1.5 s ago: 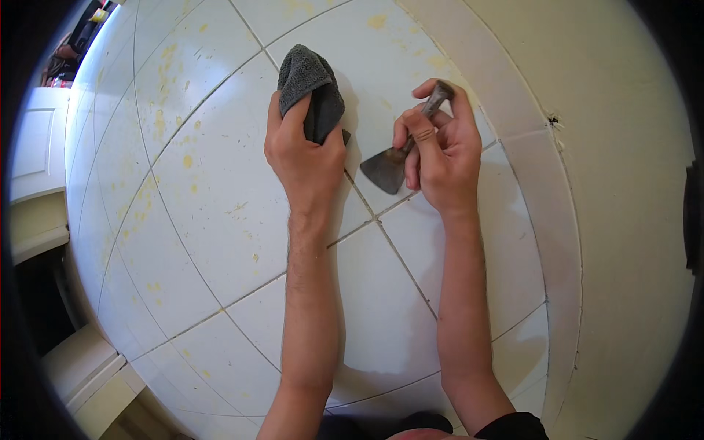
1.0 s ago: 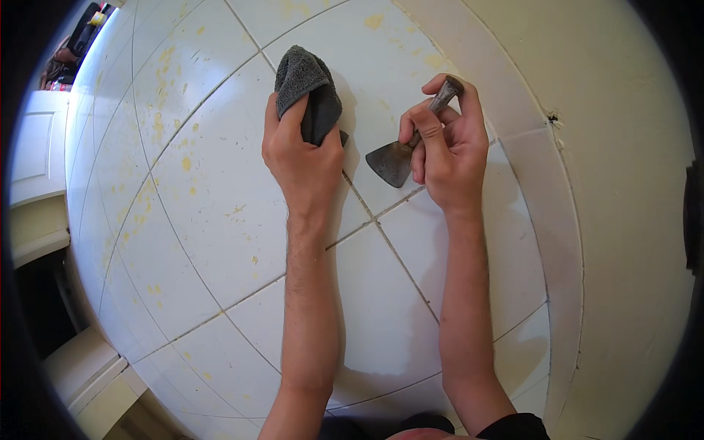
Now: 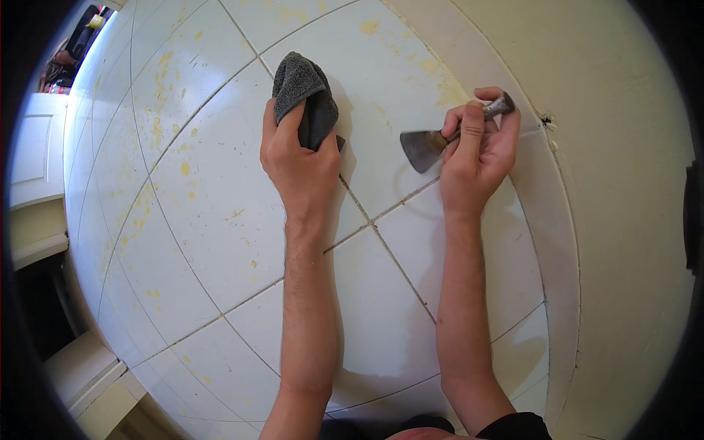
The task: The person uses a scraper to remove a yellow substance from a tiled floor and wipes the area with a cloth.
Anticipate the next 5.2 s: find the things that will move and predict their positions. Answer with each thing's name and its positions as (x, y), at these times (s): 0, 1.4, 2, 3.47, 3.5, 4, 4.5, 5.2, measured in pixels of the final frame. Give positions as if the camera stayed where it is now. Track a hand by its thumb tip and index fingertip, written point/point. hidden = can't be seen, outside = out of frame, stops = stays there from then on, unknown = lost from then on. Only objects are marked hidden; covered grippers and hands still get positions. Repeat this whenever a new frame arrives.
metal scraper: (450, 135) (427, 146) (430, 167) (427, 161) (426, 162) (424, 148) stops
right hand: (470, 100)/(476, 95) (433, 133)/(431, 144) (439, 142)/(432, 170) (444, 121)/(422, 150) (445, 121)/(423, 151) (450, 113)/(421, 145) (450, 116)/(420, 142) (439, 111)/(412, 138)

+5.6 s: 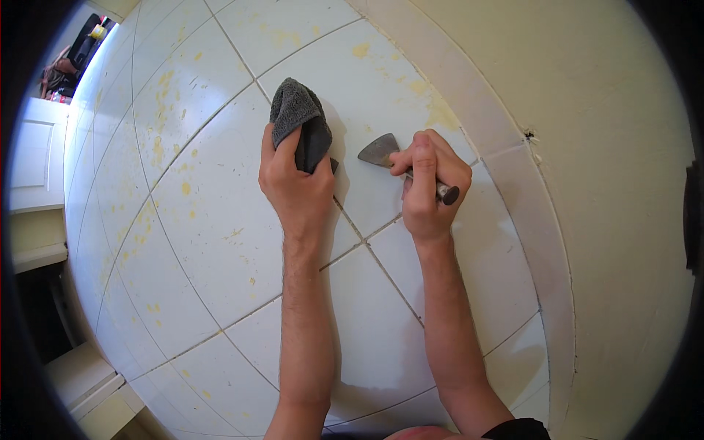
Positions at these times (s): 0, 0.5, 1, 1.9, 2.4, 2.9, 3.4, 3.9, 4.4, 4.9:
right hand: (425, 135)/(401, 161) (425, 142)/(399, 147) (422, 142)/(392, 133) (429, 134)/(398, 138) (426, 134)/(395, 138) (427, 133)/(394, 138) (420, 136)/(390, 149) (421, 137)/(395, 154) (425, 132)/(398, 146) (418, 130)/(393, 145)

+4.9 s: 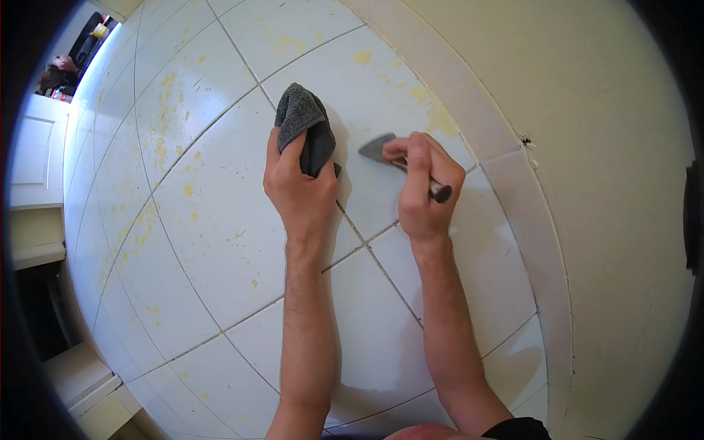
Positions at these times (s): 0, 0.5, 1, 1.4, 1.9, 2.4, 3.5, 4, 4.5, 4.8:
right hand: (420, 136)/(395, 150) (417, 139)/(394, 149) (431, 139)/(402, 154) (426, 136)/(398, 154) (427, 139)/(406, 153) (425, 137)/(404, 149) (409, 138)/(391, 152) (409, 138)/(392, 152) (398, 141)/(388, 154) (420, 138)/(408, 152)

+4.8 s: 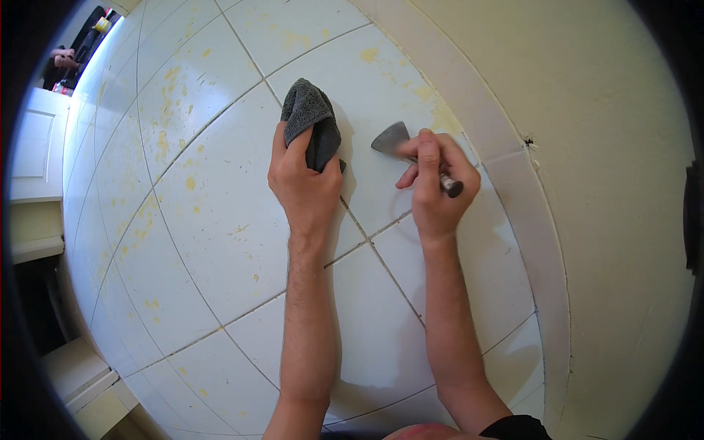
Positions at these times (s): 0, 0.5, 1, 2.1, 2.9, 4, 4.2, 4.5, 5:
dark gray cloth: (311, 122) (299, 123) (316, 121) (297, 120) (301, 115) (304, 123) (356, 119) (322, 125) (347, 132)
metal scraper: (415, 158) (460, 148) (455, 121) (452, 128) (455, 95) (422, 114) stops
left hand: (323, 144)/(316, 121) (316, 144)/(305, 117) (330, 154)/(323, 126) (310, 150)/(304, 124) (319, 147)/(316, 119) (321, 152)/(320, 126) (349, 156)/(357, 128) (339, 160)/(343, 135) (358, 164)/(366, 146)
right hand: (424, 136)/(412, 149) (476, 162)/(481, 153) (466, 147)/(469, 119) (491, 161)/(476, 131) (454, 140)/(450, 119) (437, 146)/(435, 119) (434, 148)/(434, 120) (433, 149)/(435, 121) (412, 142)/(433, 171)

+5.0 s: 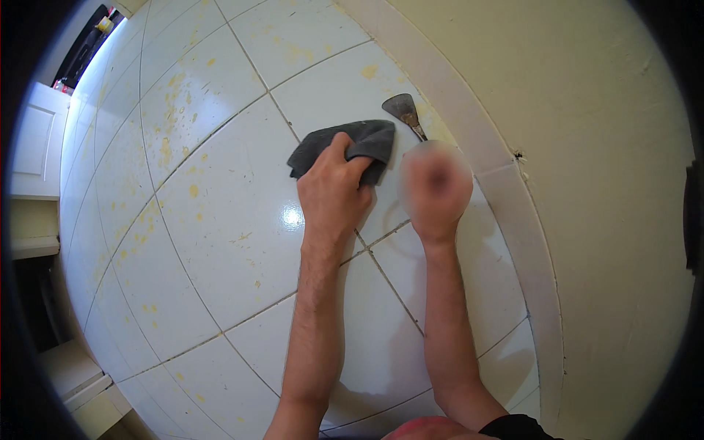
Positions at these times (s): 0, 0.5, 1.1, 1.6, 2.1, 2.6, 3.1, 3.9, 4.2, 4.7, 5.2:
dark gray cloth: (348, 145) (359, 148) (347, 144) (339, 143) (343, 143) (360, 143) (327, 136) (321, 137) (344, 130) (315, 130) (308, 133)
metal scraper: (418, 131) (411, 122) (414, 133) (414, 133) (414, 133) (414, 133) (414, 134) (447, 119) (442, 125) (441, 128) (439, 132)
left hand: (358, 176)/(366, 159) (366, 183)/(381, 162) (358, 178)/(366, 153) (351, 176)/(358, 150) (356, 177)/(366, 148) (369, 178)/(379, 150) (342, 174)/(347, 142) (343, 167)/(343, 142) (355, 166)/(359, 139) (338, 164)/(333, 137) (320, 157)/(318, 130)
right hand: (410, 156)/(429, 184) (403, 160)/(409, 125) (453, 157)/(446, 132) (447, 165)/(437, 140) (444, 165)/(432, 142) (451, 169)/(437, 141) (434, 160)/(428, 141) (444, 150)/(455, 120) (441, 147)/(453, 127) (442, 150)/(454, 136) (443, 148)/(453, 140)

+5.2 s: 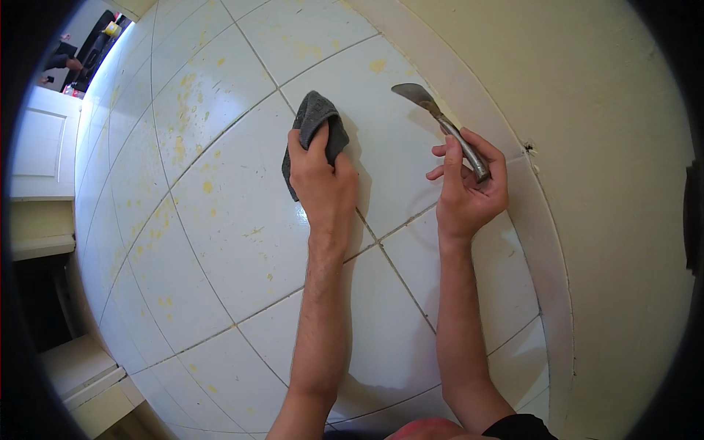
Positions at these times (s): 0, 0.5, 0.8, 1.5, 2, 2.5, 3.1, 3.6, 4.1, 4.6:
metal scraper: (445, 124) (423, 134) (415, 137) (399, 144) (395, 146) (399, 151) (400, 150) (397, 144) stops
right hand: (453, 141)/(462, 133) (433, 142)/(449, 135) (431, 141)/(449, 132) (406, 151)/(413, 143) (397, 158)/(398, 149) (388, 167)/(393, 152) (388, 167)/(389, 144) (392, 162)/(389, 141) (392, 162)/(392, 137) (387, 156)/(395, 137)

